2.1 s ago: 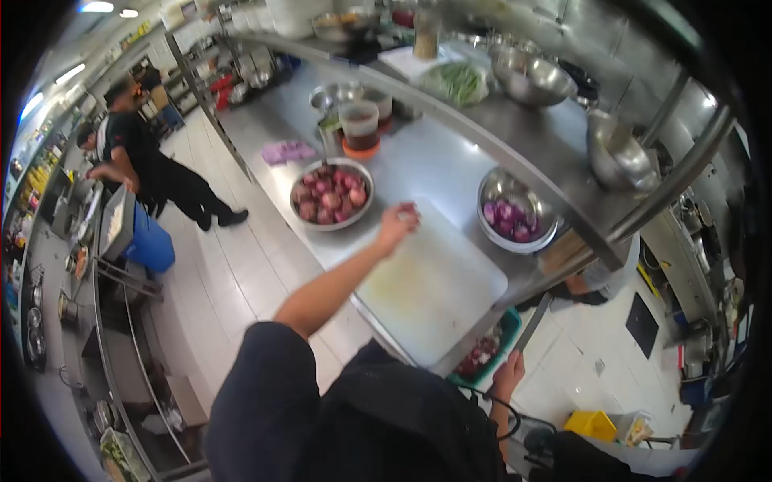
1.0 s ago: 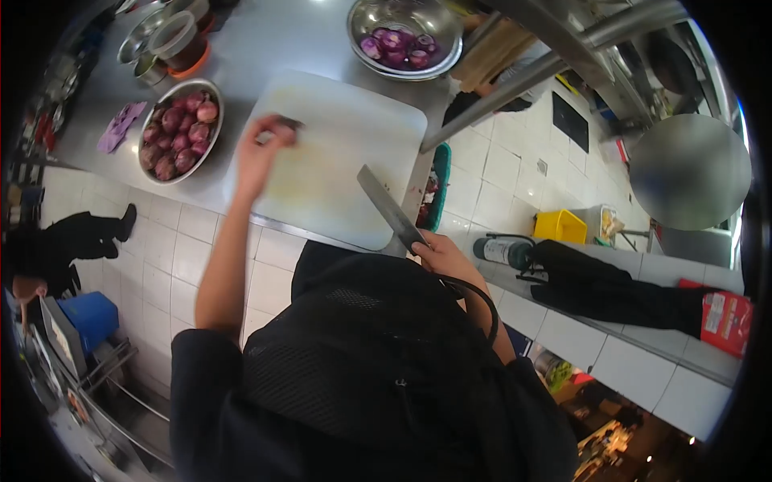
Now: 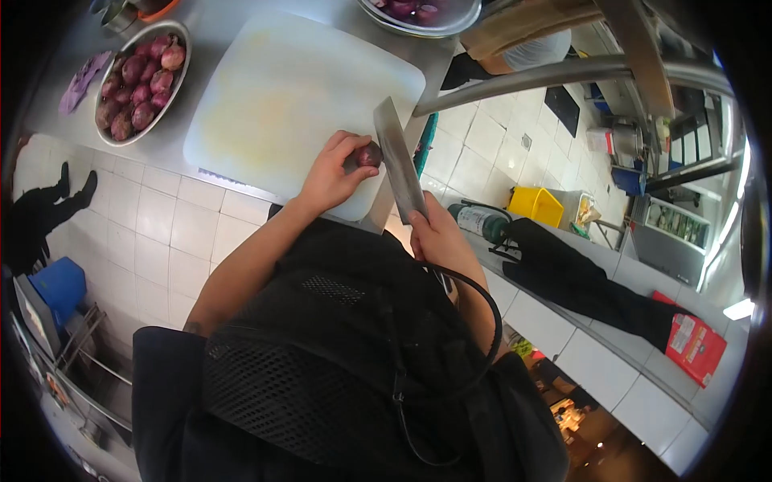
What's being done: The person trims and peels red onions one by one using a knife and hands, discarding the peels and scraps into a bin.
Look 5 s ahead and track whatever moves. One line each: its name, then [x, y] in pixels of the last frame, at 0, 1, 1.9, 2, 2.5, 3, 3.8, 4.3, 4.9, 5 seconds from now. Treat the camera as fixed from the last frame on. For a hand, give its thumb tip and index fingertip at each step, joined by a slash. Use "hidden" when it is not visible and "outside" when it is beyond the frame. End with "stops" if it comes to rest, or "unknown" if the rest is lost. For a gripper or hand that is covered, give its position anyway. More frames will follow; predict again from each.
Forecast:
steel cleaver knife: [401, 166] [388, 130] [394, 158] [395, 159] [369, 122] [412, 135] [368, 121] [351, 109] stops
red onion: [367, 155] [351, 141] [359, 145] [359, 146] [356, 144] [292, 130] stops
left hand: [375, 169]/[370, 138] [354, 148]/[355, 124] [367, 154]/[357, 133] [367, 155]/[358, 133] [366, 156]/[355, 120] [295, 123]/[289, 102] [298, 115]/[286, 89] unknown
right hand: [412, 209]/[408, 207] [390, 168]/[394, 158] [410, 201]/[406, 200] [412, 201]/[406, 198] [372, 165]/[382, 151] [423, 191]/[429, 183] [394, 177]/[406, 155] [416, 175]/[426, 159] [499, 181]/[501, 172] [490, 168]/[494, 161]

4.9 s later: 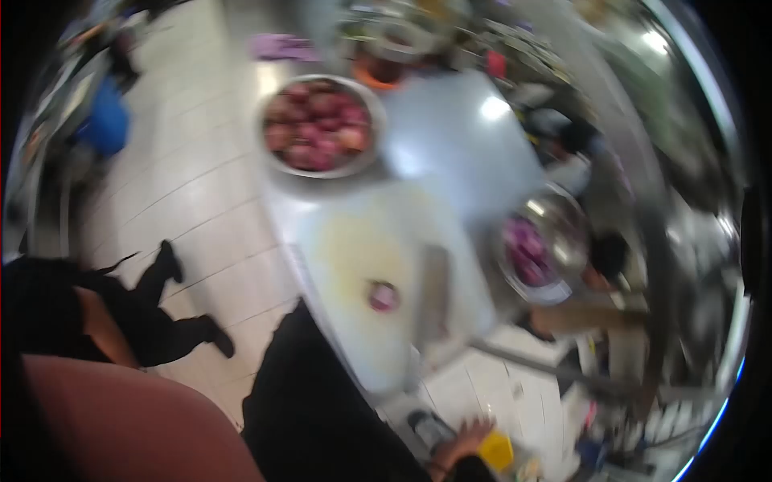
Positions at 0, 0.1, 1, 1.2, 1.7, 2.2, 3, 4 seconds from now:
red onion: [382, 295] [382, 295] [382, 295] [382, 295] [382, 295] [382, 295] [382, 295] [384, 314]
left hand: [310, 430]/[350, 332] [306, 402]/[329, 317] [335, 275]/[361, 159] [269, 237]/[322, 112] unknown
right hand: [487, 420]/[492, 414] [486, 408]/[492, 403] [511, 429]/[520, 426] [601, 455]/[610, 451] unknown

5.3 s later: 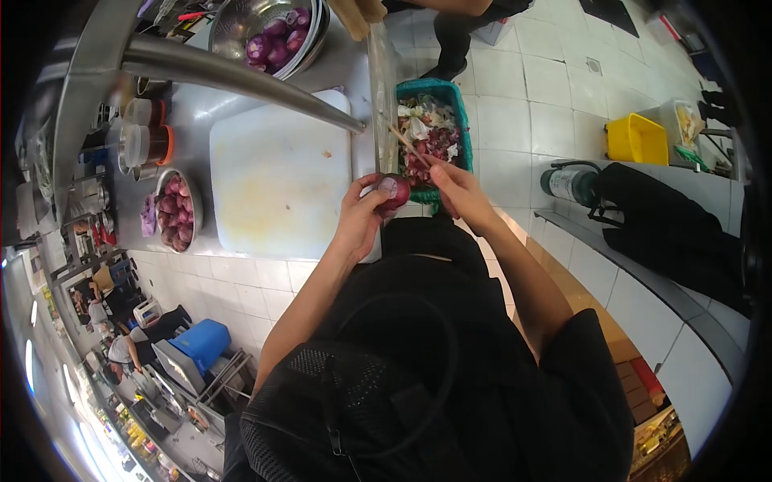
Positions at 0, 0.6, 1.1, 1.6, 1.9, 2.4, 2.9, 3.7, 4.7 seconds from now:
steel cleaver knife: [410, 147] [382, 157] [367, 188] [425, 144] [366, 186] [392, 138] [361, 177] [394, 136] [375, 167]
red onion: [393, 190] [390, 189] [387, 174] [387, 190] [389, 179] [389, 188] [385, 186] [379, 183] [376, 184]
right hand: [433, 164]/[424, 158] [418, 182]/[413, 161] [403, 210]/[419, 164] [443, 161]/[427, 163] [406, 210]/[414, 169] [419, 166]/[424, 153] [400, 203]/[406, 169] [424, 165]/[418, 152] [417, 183]/[413, 156]

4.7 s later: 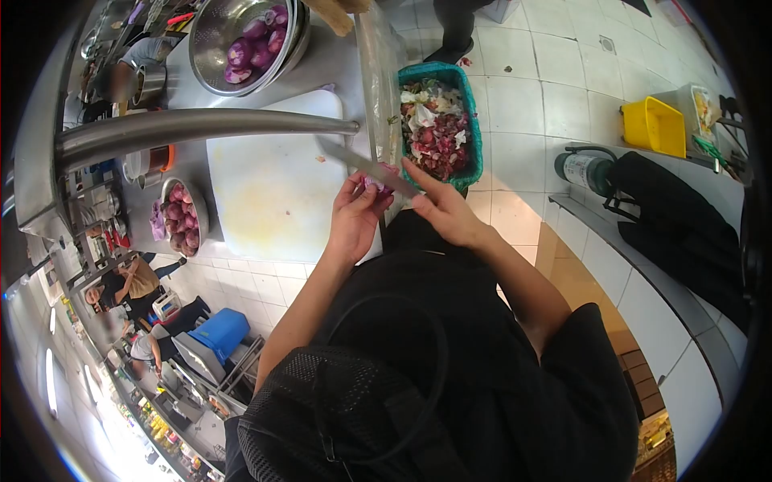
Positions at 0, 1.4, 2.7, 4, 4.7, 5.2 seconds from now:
steel cleaver knife: [372, 170] [402, 134] [355, 207] [355, 200] [367, 165] [394, 156]
red onion: [375, 186] [383, 199] [384, 181] [381, 177] [380, 192] [386, 195]
left hand: [371, 181]/[373, 164] [379, 199]/[377, 181] [372, 195]/[375, 179] [375, 195]/[374, 179] [376, 191]/[374, 174] [382, 193]/[381, 175]
right hand: [413, 191]/[411, 158] [435, 163]/[416, 163] [395, 227]/[405, 162] [395, 221]/[402, 167] [407, 195]/[412, 149] [431, 175]/[406, 170]

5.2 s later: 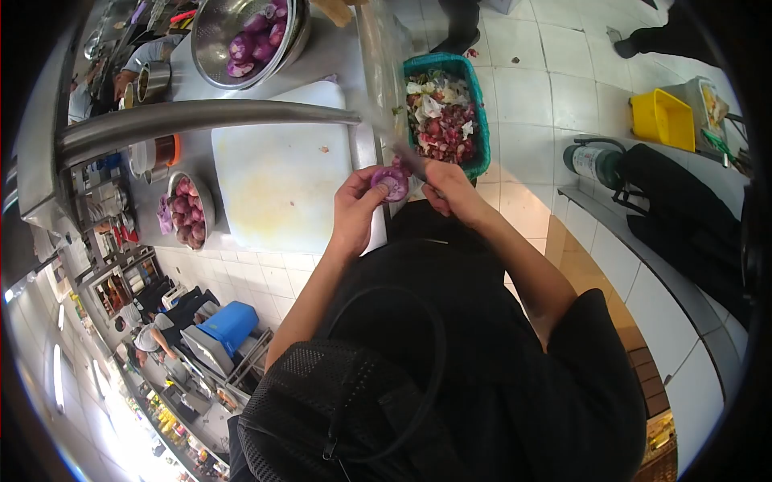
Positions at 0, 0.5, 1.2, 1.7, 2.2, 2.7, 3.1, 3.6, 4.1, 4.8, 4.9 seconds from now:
steel cleaver knife: [396, 145] [379, 118] [382, 141] [400, 155] [376, 163] [299, 229] [346, 202] [292, 206] [296, 187] [316, 164] [314, 164]
red onion: [390, 184] [367, 204] [330, 192] [241, 45] stops
red onion: [183, 187] [183, 187] [183, 187] [183, 187] [188, 188] [191, 183] [173, 205] [292, 205] [290, 202] [282, 215] [283, 209]
left hand: [384, 182]/[384, 164] [349, 208]/[363, 188] [281, 204]/[298, 188] [170, 107]/[177, 92] [193, 186]/[185, 178] [196, 181]/[188, 173] [179, 205]/[172, 190] [300, 208]/[290, 194] [299, 206]/[289, 196] [286, 219]/[277, 199] [290, 214]/[277, 192]
right hand: [433, 163]/[409, 159] [412, 165]/[412, 131] [384, 177]/[402, 144] [375, 186]/[384, 162] [359, 195]/[362, 175] [325, 253]/[330, 237] [361, 251]/[368, 223] [318, 248]/[315, 227] [318, 228]/[321, 211] [343, 206]/[345, 179] [343, 208]/[344, 181]

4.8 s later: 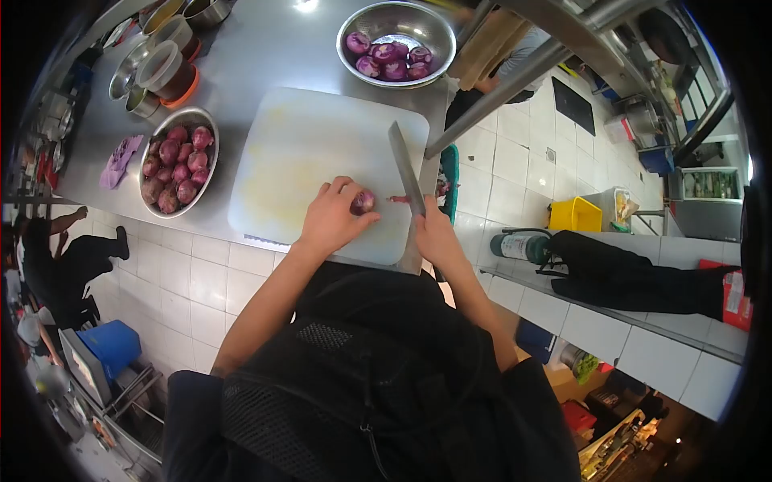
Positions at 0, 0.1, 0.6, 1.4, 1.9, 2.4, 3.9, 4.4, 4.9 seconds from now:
steel cleaver knife: [407, 172] [407, 171] [420, 180] [411, 187] [403, 186] [394, 165] [481, 182] [458, 197] [467, 177]
red onion: [362, 201] [359, 198] [383, 194] [383, 195] [387, 197] [362, 179] [463, 212] stops
left hand: [363, 207]/[361, 184] [365, 205]/[357, 180] [389, 203]/[382, 178] [388, 205]/[386, 177] [391, 209]/[389, 181] [361, 184]/[354, 161] [468, 212]/[455, 199] [471, 205]/[466, 198] [465, 209]/[460, 197]
right hand: [420, 214]/[426, 193] [422, 215]/[426, 195] [437, 223]/[440, 204] [431, 229]/[430, 218] [420, 232]/[423, 219] [403, 210]/[410, 192] [501, 204]/[477, 198] [484, 228]/[474, 203] [491, 206]/[486, 187]

